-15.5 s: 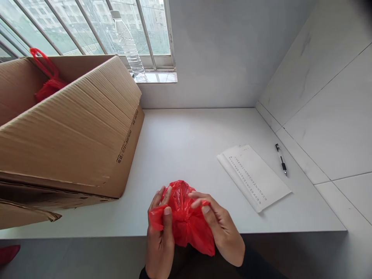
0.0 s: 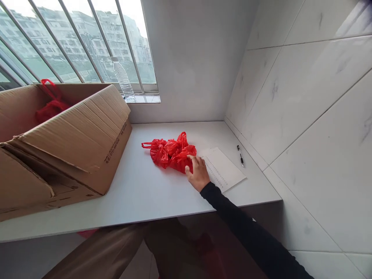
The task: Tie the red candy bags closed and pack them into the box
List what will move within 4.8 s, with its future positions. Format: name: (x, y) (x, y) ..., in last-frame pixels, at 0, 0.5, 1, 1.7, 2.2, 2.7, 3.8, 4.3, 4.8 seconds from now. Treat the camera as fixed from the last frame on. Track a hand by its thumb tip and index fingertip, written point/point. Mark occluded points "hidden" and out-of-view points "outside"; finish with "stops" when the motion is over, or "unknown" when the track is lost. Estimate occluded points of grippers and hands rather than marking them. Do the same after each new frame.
red plastic candy bag: (183, 161) (179, 165) (178, 170) (177, 172) (175, 173) (173, 167) (168, 184) (167, 179) (170, 180)
right hand: (188, 167)/(187, 158) (178, 182)/(178, 176) (178, 190)/(175, 183) (181, 188)/(175, 187) (183, 186)/(177, 187) (188, 170)/(187, 161) (195, 181)/(194, 175) (188, 198)/(176, 201) (174, 199)/(170, 194)

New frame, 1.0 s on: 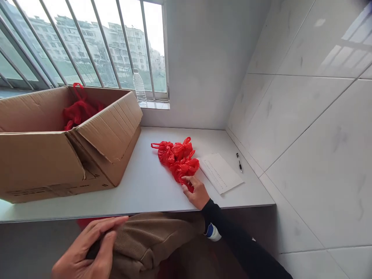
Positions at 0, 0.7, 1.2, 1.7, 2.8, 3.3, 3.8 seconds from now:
red plastic candy bag: (185, 168) (184, 170) (183, 171) (181, 166) (179, 177) (182, 169) (182, 173)
left hand: (113, 228)/(120, 221) (176, 208)/(171, 197) (171, 214)/(171, 197) (174, 182)/(175, 170) (166, 184)/(163, 174) (152, 177)/(158, 178) (154, 184)/(158, 178)
right hand: (184, 187)/(182, 180) (187, 185)/(181, 184) (188, 183)/(183, 183) (194, 169)/(193, 162) (201, 178)/(200, 173) (200, 182)/(192, 182) (184, 189)/(180, 185)

